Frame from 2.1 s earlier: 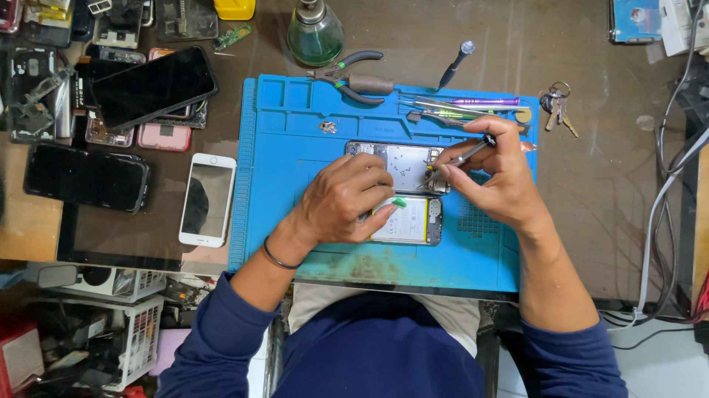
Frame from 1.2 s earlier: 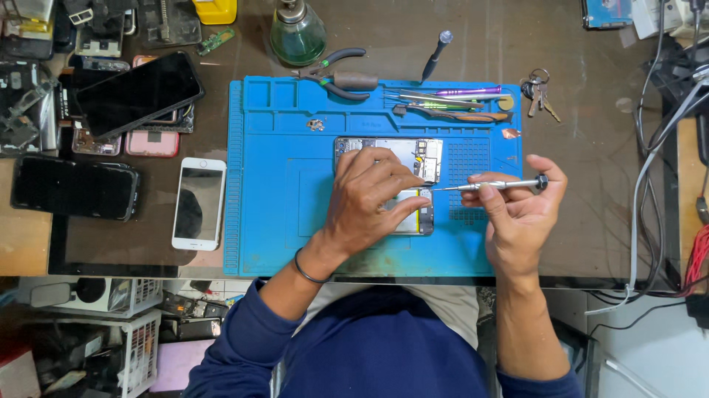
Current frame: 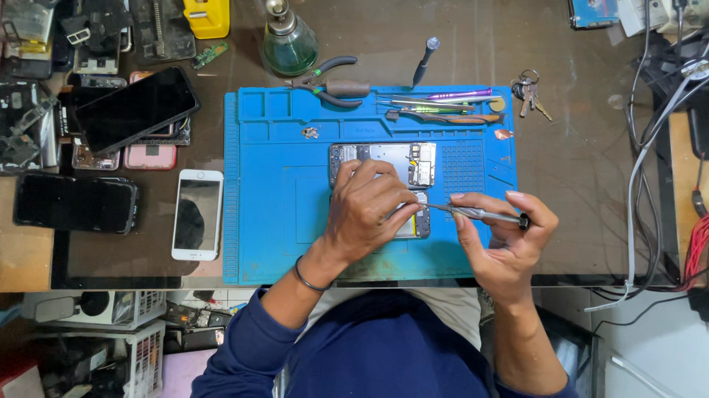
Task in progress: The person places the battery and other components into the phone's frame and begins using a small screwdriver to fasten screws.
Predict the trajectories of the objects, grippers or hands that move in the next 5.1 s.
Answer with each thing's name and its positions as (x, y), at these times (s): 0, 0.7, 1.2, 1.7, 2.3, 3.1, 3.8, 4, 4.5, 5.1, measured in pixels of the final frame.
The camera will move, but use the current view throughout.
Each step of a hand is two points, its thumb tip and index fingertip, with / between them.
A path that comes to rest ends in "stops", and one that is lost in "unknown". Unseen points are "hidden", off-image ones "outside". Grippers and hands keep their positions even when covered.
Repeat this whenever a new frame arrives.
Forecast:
silver precision screwdriver with black cap: (481, 213) (479, 230) (462, 227) (439, 220) (443, 218) (440, 214) (454, 209) (443, 183) (444, 182) (475, 208)
left hand: (422, 202)/(416, 201) (420, 252)/(417, 225) (418, 249)/(419, 227) (418, 251)/(418, 229) (407, 240)/(416, 227) (396, 235)/(417, 227) (402, 241)/(415, 225) (398, 238)/(417, 223) (395, 234)/(415, 226) (416, 220)/(411, 210)
right hand: (456, 218)/(509, 195) (457, 232)/(499, 208) (444, 231)/(463, 208) (439, 223)/(427, 203) (438, 226)/(431, 198) (439, 218)/(428, 194) (440, 216)/(445, 188) (433, 191)/(456, 161) (436, 188)/(457, 160) (466, 215)/(499, 186)

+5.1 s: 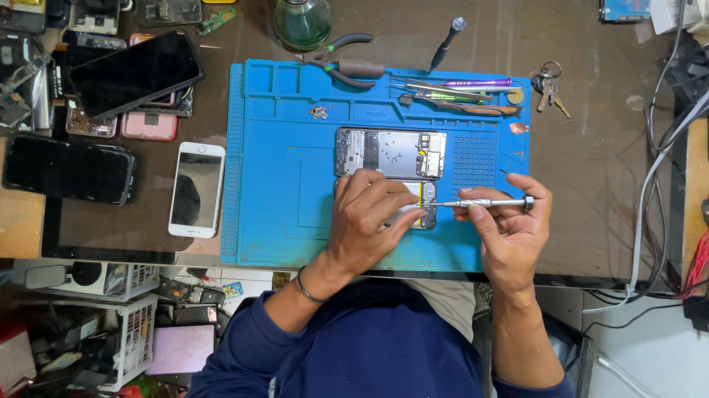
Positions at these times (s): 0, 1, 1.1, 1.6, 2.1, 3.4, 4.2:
silver precision screwdriver with black cap: (485, 202) (489, 223) (492, 228) (480, 239) (469, 232) (448, 218) (453, 220)
left hand: (425, 210)/(420, 199) (427, 218)/(420, 203) (425, 226)/(419, 210) (418, 229)/(419, 217) (417, 228)/(416, 219) (416, 232)/(418, 224) (405, 217)/(400, 214)
right hand: (476, 208)/(512, 180) (468, 230)/(513, 204) (472, 233)/(515, 207) (463, 241)/(491, 217) (455, 232)/(473, 209) (446, 222)/(436, 199) (456, 227)/(444, 201)

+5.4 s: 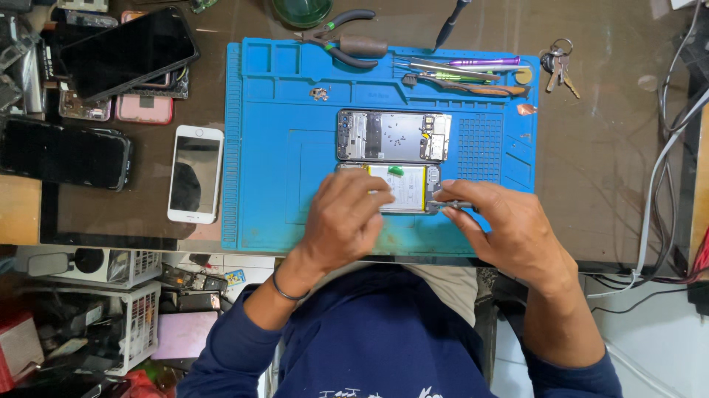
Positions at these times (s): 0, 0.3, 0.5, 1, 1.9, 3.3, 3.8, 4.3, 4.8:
silver precision screwdriver with black cap: (452, 205) (485, 166) (497, 157) (476, 152) (456, 147) (466, 144) (503, 210) (489, 212) (484, 215)
left hand: (373, 201)/(392, 198) (404, 223)/(420, 206) (410, 225)/(426, 207) (414, 225)/(425, 202) (385, 156)/(385, 141) (397, 142)/(395, 140) (400, 161)/(407, 163) (422, 211)/(422, 209) (423, 212)/(424, 208)
right hand: (449, 208)/(446, 184) (473, 173)/(504, 140) (481, 160)/(517, 132) (462, 158)/(494, 130) (452, 150)/(482, 126) (461, 148)/(495, 122) (492, 211)/(529, 185) (479, 214)/(510, 186) (472, 213)/(498, 188)

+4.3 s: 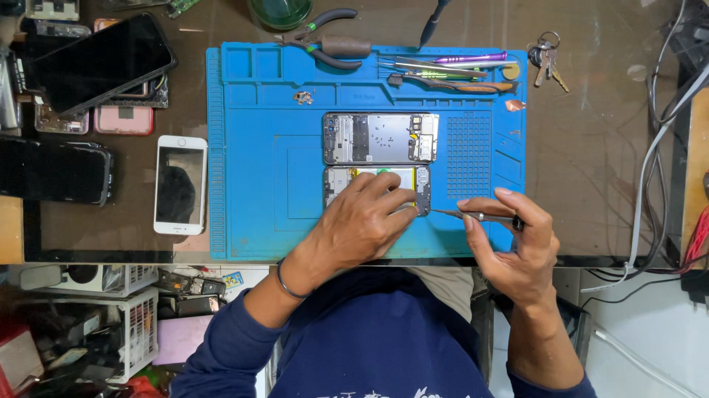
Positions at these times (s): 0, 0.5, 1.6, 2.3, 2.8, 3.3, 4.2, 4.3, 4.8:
silver precision screwdriver with black cap: (479, 216) (473, 219) (462, 219) (443, 215) (446, 213) (447, 213) (460, 213) (473, 187) (432, 144)
left hand: (412, 216)/(411, 213) (413, 216)/(414, 212) (414, 222)/(421, 211) (412, 225)/(421, 212) (411, 227)/(421, 212) (411, 226)/(420, 213) (405, 225)/(414, 208) (403, 228)/(413, 209) (406, 222)/(406, 209)
right hand: (468, 218)/(498, 189) (462, 217)/(485, 191) (448, 219)/(460, 201) (438, 231)/(433, 201) (437, 226)/(431, 194) (445, 222)/(436, 192) (449, 217)/(449, 194) (455, 194)/(480, 165) (427, 149)/(447, 118)

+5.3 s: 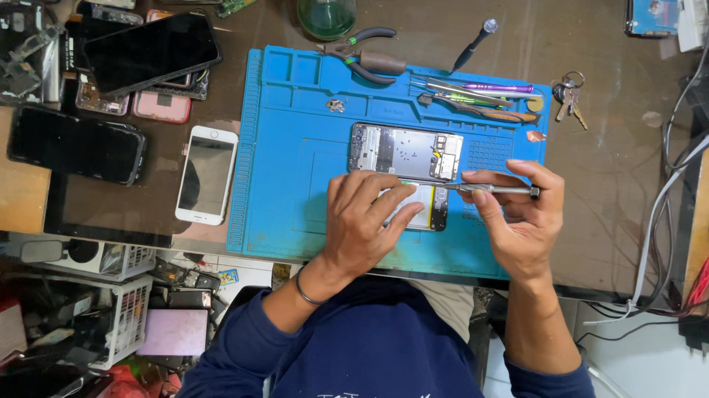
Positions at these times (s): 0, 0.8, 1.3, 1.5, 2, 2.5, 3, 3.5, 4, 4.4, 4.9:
silver precision screwdriver with black cap: (487, 188) (499, 207) (501, 214) (504, 218) (498, 218) (480, 212) (475, 207) stops
left hand: (417, 205)/(413, 192) (431, 197)/(429, 198) (432, 201)/(432, 203) (441, 210)/(437, 202) (446, 232)/(444, 215) (449, 236)/(441, 218) (447, 236)/(441, 217) stops
right hand: (478, 194)/(511, 166) (490, 214)/(526, 187) (488, 221)/(524, 194) (491, 225)/(528, 198) (485, 220)/(517, 200) (474, 216)/(478, 192) (468, 214)/(470, 191) (469, 212)/(471, 183) (464, 209)/(472, 179) (457, 218)/(471, 193) (468, 210)/(477, 185)

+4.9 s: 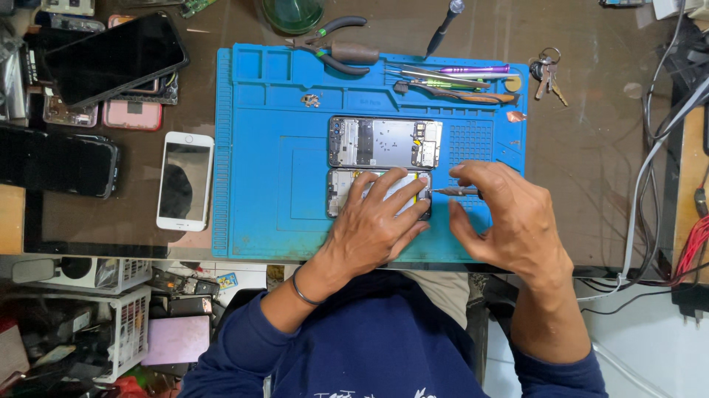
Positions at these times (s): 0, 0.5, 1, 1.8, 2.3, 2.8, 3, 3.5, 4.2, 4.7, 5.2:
silver precision screwdriver with black cap: (456, 191) (477, 196) (473, 205) (452, 208) (450, 205) (455, 205) (453, 205) (456, 202) (476, 181) (447, 144) (440, 134)
left hand: (429, 221)/(426, 202) (425, 219)/(423, 201) (423, 218)/(421, 202) (421, 217)/(420, 203) (419, 218)/(418, 202) (422, 215)/(419, 208) (422, 217)/(418, 209) (424, 226)/(413, 222) (424, 227)/(413, 221) (422, 225)/(416, 218) (422, 223)/(417, 216)
right hand: (451, 196)/(456, 170) (463, 196)/(479, 171) (461, 204)/(475, 180) (452, 212)/(444, 198) (446, 218)/(445, 194) (446, 222)/(452, 193) (444, 217)/(451, 192) (442, 213)/(451, 187) (459, 186)/(486, 162) (441, 148)/(464, 124) (435, 139)/(455, 115)

